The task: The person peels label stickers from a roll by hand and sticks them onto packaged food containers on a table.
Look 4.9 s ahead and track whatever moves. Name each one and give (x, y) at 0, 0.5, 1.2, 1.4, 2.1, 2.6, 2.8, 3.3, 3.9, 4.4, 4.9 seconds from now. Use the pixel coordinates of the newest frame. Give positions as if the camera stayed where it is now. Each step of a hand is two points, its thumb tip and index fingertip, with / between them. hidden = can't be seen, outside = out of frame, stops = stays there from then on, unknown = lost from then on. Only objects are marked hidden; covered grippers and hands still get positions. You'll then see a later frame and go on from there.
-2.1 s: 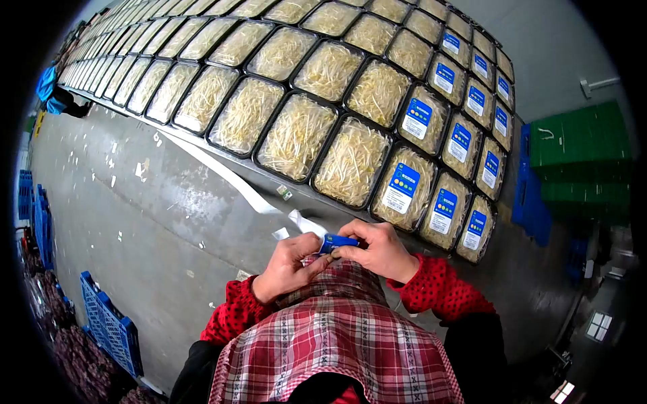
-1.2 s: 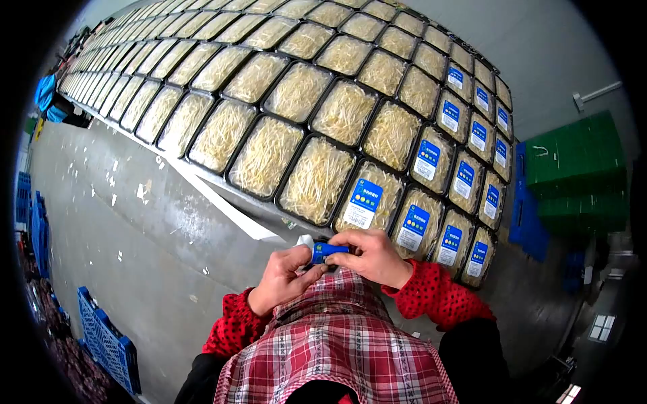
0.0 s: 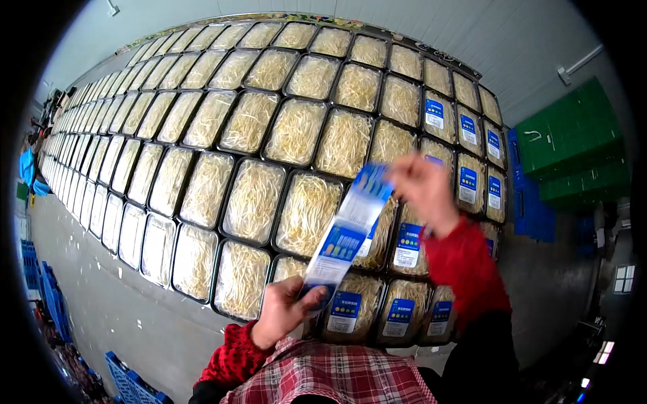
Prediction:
long strip of blue labels on white backing: (332, 258) (324, 238) (328, 190) (319, 177) (303, 185) (292, 197) (292, 233) (288, 246) (283, 264) (275, 321) (253, 339)
blue and white label sticker: (368, 192) (387, 154) stops
blue and white label sticker: hidden (339, 217) (401, 98) (396, 99) stops
blue and white label sticker: hidden hidden (337, 168) (329, 156) (356, 76) (351, 87) stops
blue and white label sticker: hidden hidden hidden hidden (309, 171) (314, 183) (307, 217) (307, 223) (337, 142) stops
blue and white label sticker: hidden hidden hidden hidden hidden hidden hidden hidden (298, 238) (299, 209) (304, 212)
blue and white label sticker: hidden hidden hidden hidden hidden hidden hidden hidden hidden (254, 316) (234, 362)
left hand: (321, 291)/(312, 294) (319, 252)/(318, 239) (328, 185)/(326, 181) (319, 176)/(321, 164) (304, 179)/(300, 182) (300, 185)/(295, 178) (304, 217)/(298, 215) (296, 231)/(286, 237) (284, 258)/(280, 250) (275, 330)/(266, 338) (258, 354)/(255, 345)
right hand: (383, 181)/(384, 177) (361, 190)/(360, 164) (399, 96)/(406, 84) (388, 105)/(393, 81) (356, 72)/(364, 65) (316, 176)/(317, 170) (320, 182)/(320, 175) (312, 184)/(312, 184) (301, 232)/(301, 221) (297, 203)/(303, 190) (270, 336)/(270, 325)

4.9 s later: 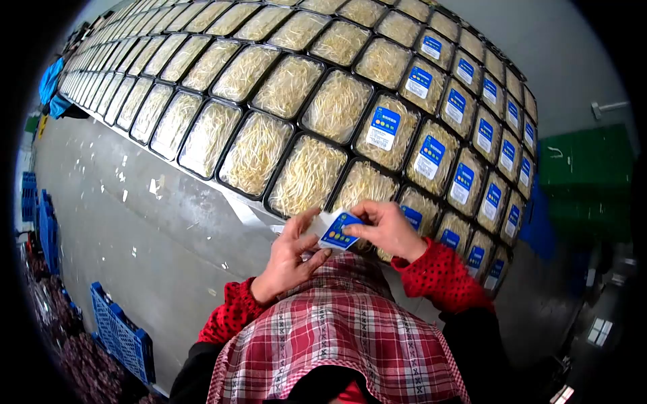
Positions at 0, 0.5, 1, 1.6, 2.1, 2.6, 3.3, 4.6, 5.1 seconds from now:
long strip of blue labels on white backing: (323, 234) (303, 274) (255, 260) (229, 254) (213, 227) (200, 190) (206, 138) (250, 104) (250, 111)
blue and white label sticker: (342, 230) (349, 212) (318, 202) stops
blue and white label sticker: hidden (315, 265) (277, 265) (295, 182) stops
blue and white label sticker: hidden hidden hidden (234, 242) (220, 167) (244, 147) stops
blue and white label sticker: hidden hidden hidden hidden (236, 222) (234, 187) (289, 93) (284, 94) (284, 94)
blue and white label sticker: hidden hidden hidden hidden hidden hidden (217, 133) (335, 103) (330, 96)
left hand: (328, 252)/(325, 241) (293, 284)/(297, 278) (260, 277)/(254, 269) (221, 268)/(219, 262) (205, 241)/(207, 243) (196, 199)/(198, 191) (199, 152)/(204, 139) (235, 117)/(240, 110) (256, 108)/(255, 105)
right hand: (345, 231)/(345, 221) (362, 203)/(370, 186) (273, 269)/(274, 258) (269, 205)/(280, 181) (229, 161)/(234, 152) (210, 173)/(218, 162) (275, 82)/(287, 66) (333, 99)/(353, 79) (272, 95)/(279, 88)

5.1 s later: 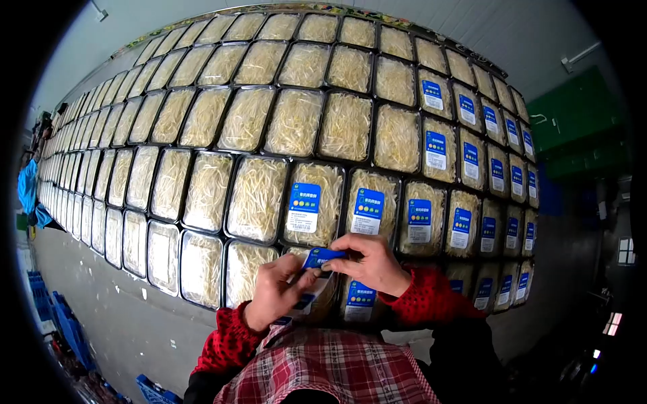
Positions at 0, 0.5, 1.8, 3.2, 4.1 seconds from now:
long strip of blue labels on white backing: (313, 286) (309, 235) (287, 226) (307, 167) (317, 149)
blue and white label sticker: (326, 258) (393, 140) stops
blue and white label sticker: hidden (315, 225) (340, 121) stops
blue and white label sticker: hidden hidden (304, 203) (344, 67) (344, 67)
left hand: (314, 276)/(310, 272) (305, 250)/(306, 232) (288, 230)/(286, 214) (307, 177)/(291, 183) (340, 140)/(342, 121)
right hand: (329, 263)/(332, 252) (388, 140)/(399, 122) (305, 197)/(301, 183) (350, 112)/(351, 109) (364, 101)/(364, 96)

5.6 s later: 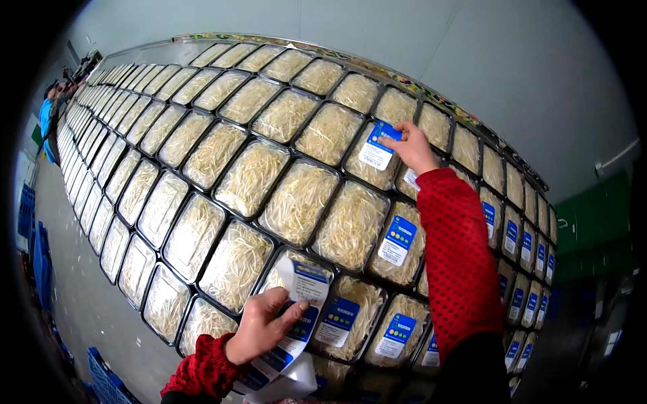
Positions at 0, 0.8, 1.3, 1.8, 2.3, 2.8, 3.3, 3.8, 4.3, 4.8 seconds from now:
long strip of blue labels on white backing: (301, 308) (291, 331) (282, 343) (239, 392) (198, 391) (166, 393) (179, 396) (194, 377) (181, 387) (191, 401)
blue and white label sticker: (309, 283) (309, 303) (321, 273) (332, 245) (341, 221) stops
blue and white label sticker: hidden hidden (293, 320) (263, 390) (220, 397) (170, 388) (186, 387) (279, 296) stops
blue and white label sticker: hidden hidden hidden hidden hidden hidden hidden (211, 366) (200, 389) (252, 368)
left hand: (303, 308)/(300, 302) (298, 331)/(293, 326) (282, 353)/(278, 342) outside/(252, 398) (209, 401)/(209, 397) (156, 388)/(160, 385) (182, 384)/(183, 381) (181, 377)/(178, 374) (181, 393)/(180, 383) outside/(189, 402)
right hand: (382, 142)/(393, 134) (326, 283)/(326, 275) (324, 272)/(334, 246) (264, 401)/(261, 387) outside/(212, 381) (181, 396)/(188, 391) (179, 386)/(175, 378) (275, 296)/(288, 272) (187, 394)/(191, 385) (244, 372)/(255, 355)

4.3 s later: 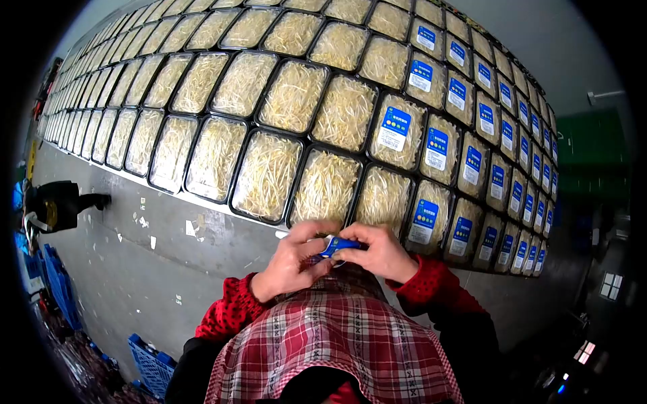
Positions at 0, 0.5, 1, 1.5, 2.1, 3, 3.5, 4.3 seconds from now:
long strip of blue labels on white backing: (329, 248) (329, 276) (294, 269) (281, 277) (272, 262) (279, 174) (297, 177) (306, 121)
blue and white label sticker: (344, 245) (376, 211) stops
blue and white label sticker: hidden (335, 266) (310, 275) (319, 195) stops
blue and white label sticker: hidden hidden hidden (296, 257) (287, 243) (342, 114) stops
blue and white label sticker: hidden hidden hidden hidden hidden (294, 174) (299, 170) (378, 57)
left hand: (329, 257)/(331, 237) (323, 290)/(323, 281) (299, 288)/(298, 278) (274, 291)/(275, 286) (272, 263)/(268, 256) (282, 187)/(275, 174) (303, 174)/(301, 172) (300, 129)/(302, 119)
right hand: (340, 252)/(341, 238) (376, 213)/(384, 189) (310, 275)/(311, 263) (320, 193)/(328, 170) (277, 247)/(278, 236) (297, 169)/(301, 158) (313, 142)/(315, 132) (327, 96)/(325, 87)

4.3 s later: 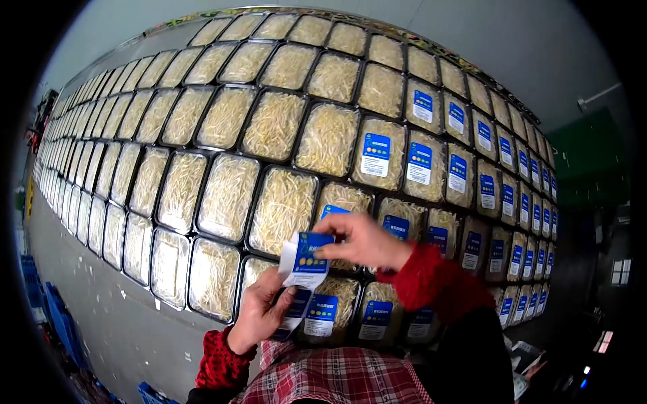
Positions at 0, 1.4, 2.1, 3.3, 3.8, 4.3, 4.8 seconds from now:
long strip of blue labels on white backing: (299, 281) (286, 241) (266, 217) (264, 282) (231, 331) (237, 338) (218, 330)
blue and white label sticker: (310, 257) (379, 90) stops
blue and white label sticker: hidden (301, 230) (328, 74) stops
blue and white label sticker: hidden hidden (276, 208) (321, 139) stops
blue and white label sticker: hidden hidden hidden (279, 273) (240, 322) (271, 218) (267, 217)
blue and white label sticker: hidden hidden hidden hidden hidden (238, 328) (219, 320)
left hand: (294, 288)/(295, 276) (287, 245)/(286, 232) (264, 233)/(264, 219) (267, 298)/(264, 283) (238, 331)/(234, 326) (235, 346)/(238, 340) (224, 347)/(221, 335)
right hand: (318, 252)/(315, 233) (301, 234)/(301, 221) (324, 84)/(335, 64) (278, 276)/(278, 261) (237, 318)/(235, 304) (266, 214)/(276, 193) (230, 338)/(228, 318)

